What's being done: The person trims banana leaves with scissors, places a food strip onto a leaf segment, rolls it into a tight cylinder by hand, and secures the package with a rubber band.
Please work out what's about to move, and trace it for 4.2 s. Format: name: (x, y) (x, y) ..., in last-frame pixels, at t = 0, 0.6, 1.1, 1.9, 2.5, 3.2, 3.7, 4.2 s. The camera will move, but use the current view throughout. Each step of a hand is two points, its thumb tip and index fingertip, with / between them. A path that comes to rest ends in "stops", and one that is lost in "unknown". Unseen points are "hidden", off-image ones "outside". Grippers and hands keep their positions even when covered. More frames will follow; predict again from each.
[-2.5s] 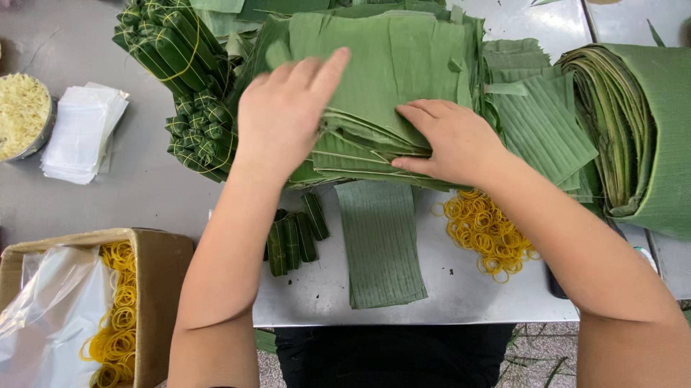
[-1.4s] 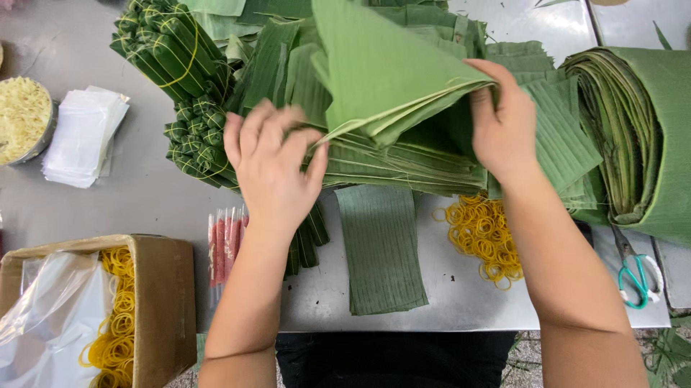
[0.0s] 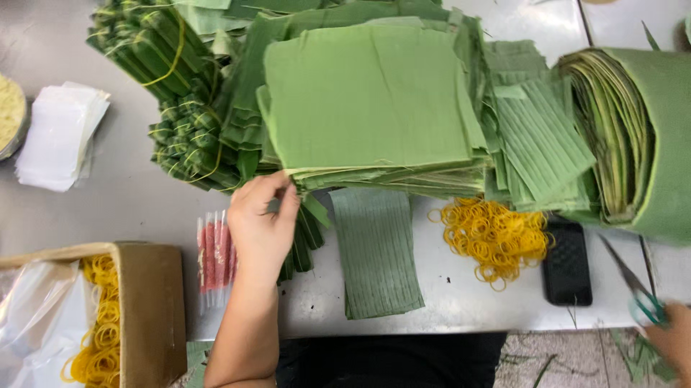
teal-handled scissors: (637, 289) (370, 232) (352, 226) (502, 246) (553, 146) (565, 160) stops
large green banana leaf sheet: (367, 97) (367, 97) (367, 97) (367, 97) (367, 97) (367, 97) (406, 131) (420, 170)
left hand: (295, 184)/(289, 173) (298, 193)/(292, 188) (297, 193)/(292, 187) (356, 170)/(351, 138) (378, 184)/(350, 153) (372, 184)/(370, 165) (413, 253)/(423, 246) (331, 208)/(341, 199)
right hand: (628, 310)/(647, 290) (364, 264)/(402, 216) (344, 249)/(385, 216) (483, 252)/(493, 237) (544, 166)/(564, 156) (411, 204)/(392, 203) (452, 175)/(434, 177) (475, 217)/(468, 180)

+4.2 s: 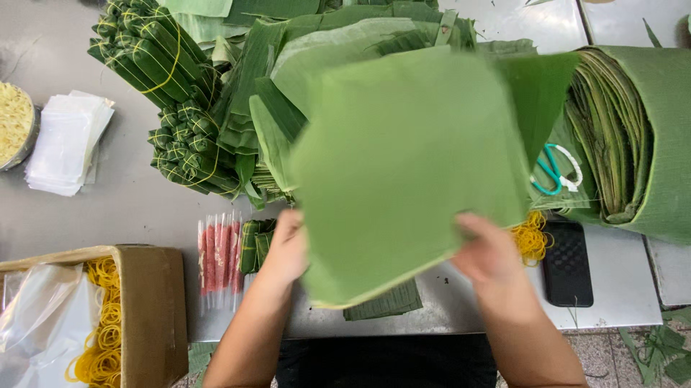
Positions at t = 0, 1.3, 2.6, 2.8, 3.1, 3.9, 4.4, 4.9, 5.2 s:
large green banana leaf sheet: (408, 172) (366, 182) (411, 217) (407, 156) (384, 170) (393, 174) (394, 194) (178, 225) (358, 195)
left hand: (323, 210)/(334, 202) (303, 216)/(322, 193) (321, 230)/(315, 203) (336, 246)/(344, 215) (367, 246)/(373, 224) (310, 224)/(356, 208) (344, 230)/(358, 214) (191, 237)/(210, 201) (335, 219)/(351, 201)
right hand: (463, 218)/(457, 182) (414, 283)/(393, 270) (630, 283)/(632, 270) (624, 299)/(624, 288) (604, 322)/(600, 311) (384, 236)/(400, 167) (453, 238)/(447, 226) (687, 217)/(644, 226) (435, 294)/(404, 328)

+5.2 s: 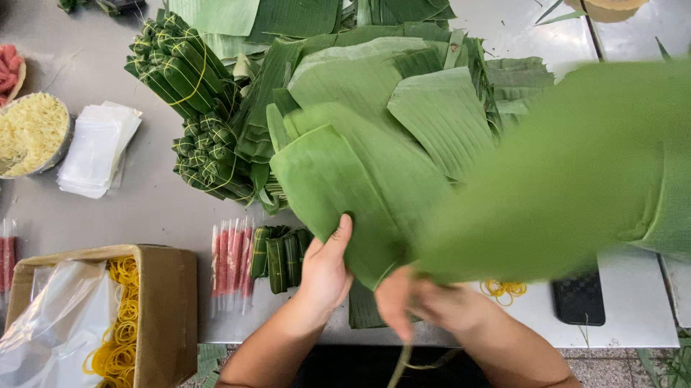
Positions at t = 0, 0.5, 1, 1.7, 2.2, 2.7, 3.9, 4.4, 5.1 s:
large green banana leaf sheet: (362, 194) (375, 193) (348, 191) (96, 352) (343, 206) (304, 213) (379, 292) (371, 273) (380, 235)
long light green leaf piece: hidden hidden hidden (407, 83) (398, 104) stops
left hand: (341, 218)/(357, 202) (326, 215)/(339, 200) (301, 212)/(308, 182) (42, 356)/(25, 369) (362, 242)/(369, 229) (300, 208)/(330, 207) (388, 273)/(377, 213) (359, 285)/(353, 242) (282, 346)/(273, 341)
right hand: (432, 287)/(402, 320) (396, 284)/(379, 292) (512, 268)/(506, 262) (436, 99)/(446, 72) (378, 241)/(383, 215) (507, 335)/(496, 320) (398, 284)/(403, 268) (389, 264)/(383, 251) (378, 278)/(360, 261)

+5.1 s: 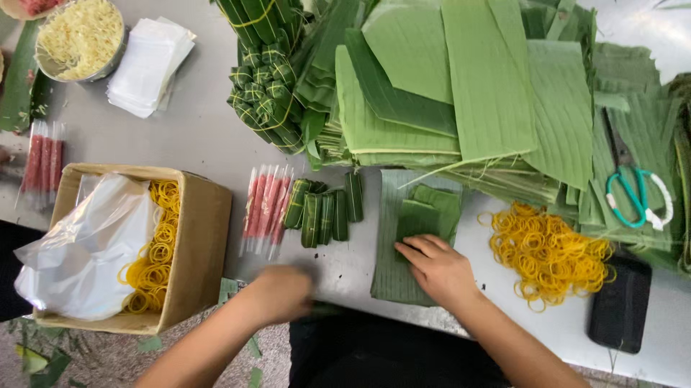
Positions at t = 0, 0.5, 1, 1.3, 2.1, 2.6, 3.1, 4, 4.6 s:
large green banana leaf sheet: (426, 221) (426, 222) (429, 221) (429, 221) (428, 219) (431, 216) (423, 222) (420, 256) hidden
dark ribbed banana leaf wrapper: (410, 246) (410, 246) (410, 246) (410, 246) (410, 246) (410, 246) (410, 246) (417, 235) (416, 227)
pink food strip in plastic: (249, 205) (251, 194) (282, 184) (397, 227) (420, 238) hidden hidden hidden hidden
left hand: (303, 308)/(295, 301) (259, 212)/(246, 217) (279, 199)/(268, 189) (384, 221)/(397, 223) (404, 265)/(409, 240) (410, 244)/(411, 229) (401, 312)/(406, 290) (408, 273)/(408, 255) (410, 244)/(410, 228)
right hand: (412, 264)/(398, 243) (408, 269)/(395, 247) (406, 271)/(404, 240) (423, 254)/(419, 246) (429, 265)/(423, 243) (427, 246)/(429, 229) (423, 243)/(421, 221) (420, 276)/(424, 254) (424, 248)/(425, 227)

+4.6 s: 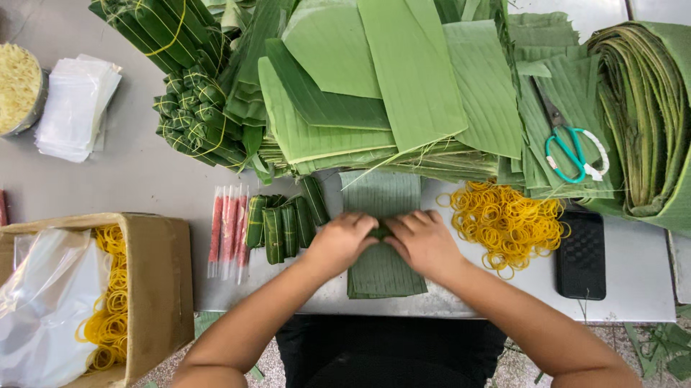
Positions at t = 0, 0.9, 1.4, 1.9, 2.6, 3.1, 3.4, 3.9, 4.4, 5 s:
dark ribbed banana leaf wrapper: (380, 224) (380, 192) (386, 239) (391, 263) (407, 237) (407, 246) (405, 266) (408, 269) (411, 272) (424, 276)
left hand: (375, 243)/(372, 228) (376, 204)/(372, 178) (393, 253)/(398, 225) (399, 276)/(403, 249) (413, 263)/(404, 205) (404, 280)/(405, 211) (392, 267)/(419, 228) (393, 266)/(429, 264) (396, 296)/(420, 242) (417, 306)/(418, 236)
right hand: (389, 244)/(387, 224) (390, 204)/(387, 177) (409, 240)/(408, 213) (515, 243)/(534, 222) (400, 288)/(406, 243) (409, 281)/(407, 226) (402, 281)/(399, 254) (397, 275)/(399, 258) (426, 257)/(413, 248) (426, 244)/(415, 244)

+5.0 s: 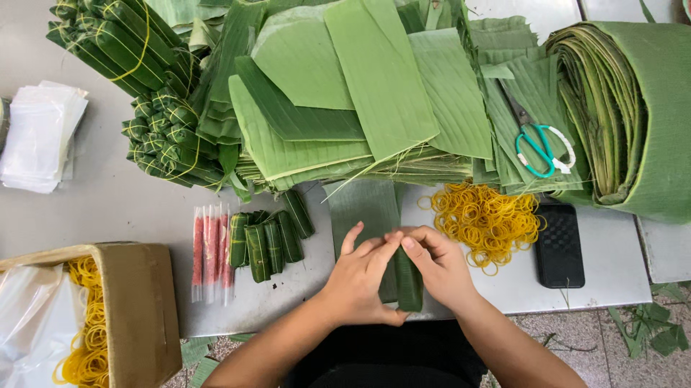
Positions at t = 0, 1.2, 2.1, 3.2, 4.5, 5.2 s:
dark ribbed banana leaf wrapper: (407, 276) (362, 236) (378, 257) (284, 242) hidden hidden
long light green leaf piece: (381, 75) (381, 75) (381, 75) (381, 75) (295, 155) (279, 244)
pale ribbed leaf piece: (450, 92) (450, 92) (450, 92) (450, 92) (334, 207) (504, 314)
yellow rubber band: hidden (360, 238) (376, 258) hidden hidden hidden
left hand: (403, 306)/(398, 237) (372, 274)/(347, 202) (391, 293)/(359, 216) (304, 271)/(285, 215) (314, 238)/(337, 221) (274, 226)/(292, 213)
right hand: (407, 243)/(397, 245) (382, 286)/(390, 284) (395, 288)/(367, 260) (381, 202)/(387, 188) (374, 284)/(358, 263) (534, 336)/(520, 323)

